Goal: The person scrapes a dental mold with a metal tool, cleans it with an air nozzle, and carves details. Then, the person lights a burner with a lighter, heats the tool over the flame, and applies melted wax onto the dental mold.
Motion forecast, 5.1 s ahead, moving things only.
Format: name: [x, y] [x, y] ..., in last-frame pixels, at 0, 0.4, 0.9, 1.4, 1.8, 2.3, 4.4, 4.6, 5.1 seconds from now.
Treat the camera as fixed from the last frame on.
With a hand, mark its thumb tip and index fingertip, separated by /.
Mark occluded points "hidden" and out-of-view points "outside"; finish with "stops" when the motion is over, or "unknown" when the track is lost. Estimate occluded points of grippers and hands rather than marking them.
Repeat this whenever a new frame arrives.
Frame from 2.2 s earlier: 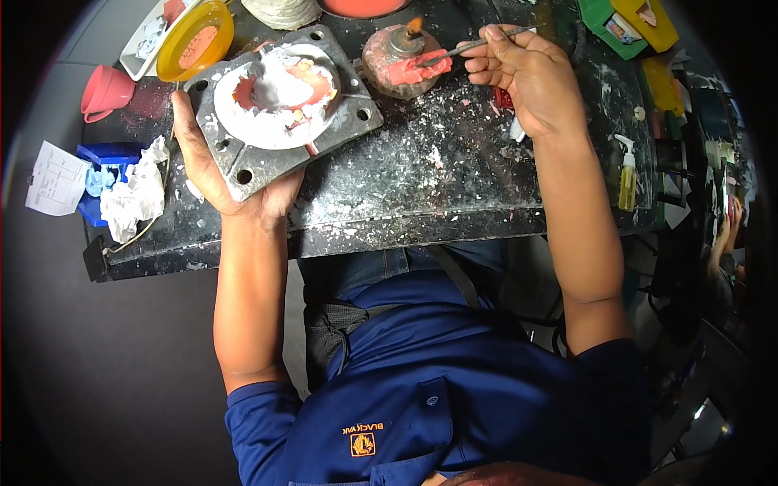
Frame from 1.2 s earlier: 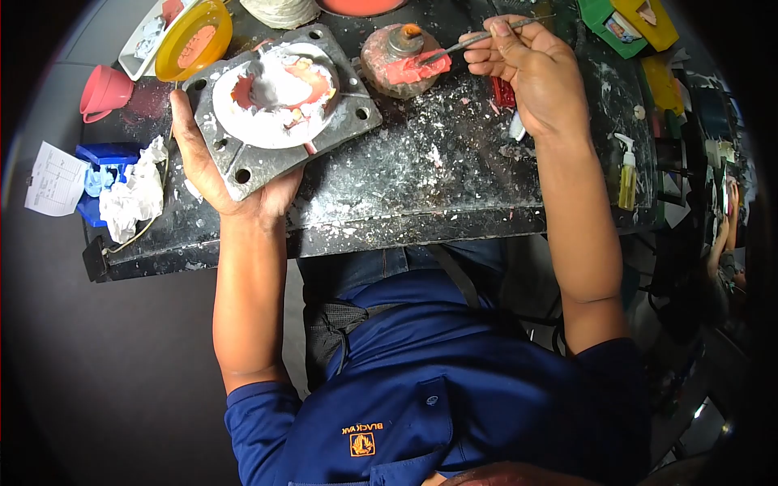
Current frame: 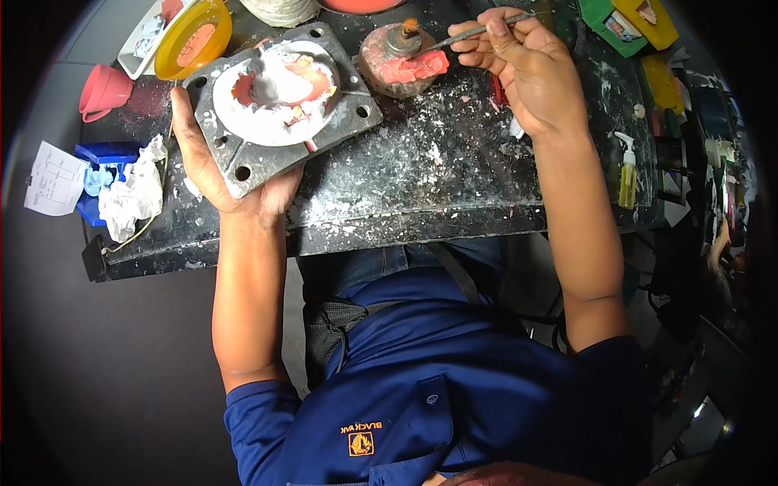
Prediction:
thin metal wax carving tool: [474, 32] [474, 31] [474, 33] [479, 35] [488, 17] [485, 17] [488, 14] [488, 13] outside
right hand: [489, 14]/[474, 21] [493, 9]/[482, 17] [491, 13]/[479, 21] [496, 26]/[478, 26] [518, 6]/[498, 9] [516, 5]/[495, 9] [519, 5]/[501, 6] [521, 4]/[502, 5] outside

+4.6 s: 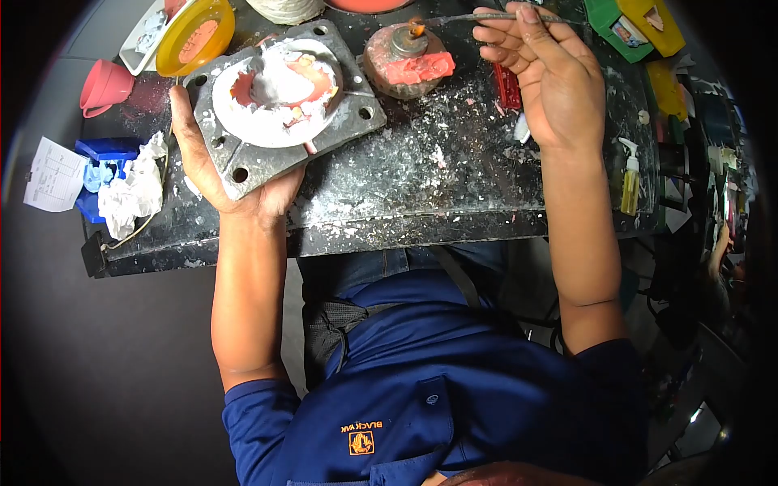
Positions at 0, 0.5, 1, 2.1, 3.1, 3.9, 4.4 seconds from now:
thin metal wax carving tool: [496, 16] [502, 0] [501, 0] [448, 77] [412, 105] [411, 104] [413, 96]
right hand: [530, 7]/[511, 8] outside outside [476, 65]/[443, 54] [421, 96]/[406, 80] [418, 95]/[406, 80] [420, 95]/[411, 75]

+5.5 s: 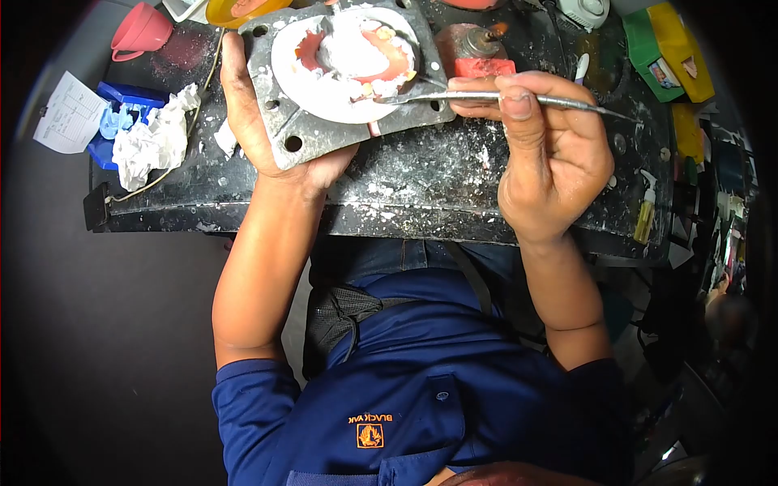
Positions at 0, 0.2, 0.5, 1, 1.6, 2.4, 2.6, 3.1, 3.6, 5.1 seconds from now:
square metal flask with dental mold: [344, 76] [345, 76] [345, 76] [346, 76] [345, 75] [346, 74] [346, 74] [335, 76] [332, 82] [313, 74]
thin metal wax carving tool: [506, 96] [503, 100] [504, 98] [506, 100] [507, 105] [510, 114] [544, 93] [631, 41] [610, 55] [579, 38]
right hand: [512, 94]/[506, 73] [508, 97]/[504, 76] [507, 97]/[506, 75] [506, 98]/[507, 76] [509, 104]/[506, 81] [506, 115]/[506, 93] [556, 87]/[544, 70] [650, 39]/[630, 34] [629, 47]/[610, 46] [610, 44]/[579, 28]

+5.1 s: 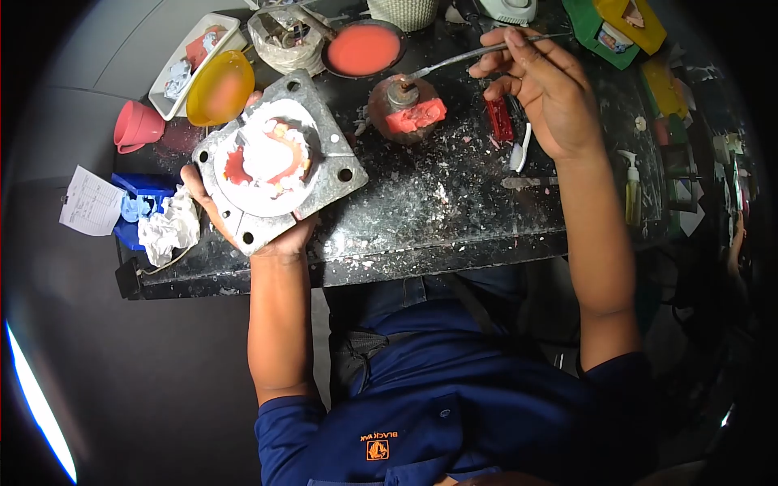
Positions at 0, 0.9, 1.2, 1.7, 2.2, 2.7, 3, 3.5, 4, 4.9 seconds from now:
square metal flask with dental mold: [277, 162] [276, 162] [277, 160] [278, 161] [279, 160] [281, 160] [289, 160] [295, 163] stops
thin metal wax carving tool: [489, 49] [489, 66] [488, 66] [490, 66] [485, 59] [480, 51] [463, 73] [393, 169] stops
left hand: [179, 176]/[243, 108] [181, 176]/[240, 109] [181, 176]/[238, 109] [181, 176]/[242, 108] [181, 174]/[243, 107] [182, 171]/[246, 103] [184, 172]/[258, 101] stops
right hand: [519, 40]/[487, 38] [516, 37]/[491, 51] [504, 40]/[489, 57] [505, 41]/[489, 57] unknown

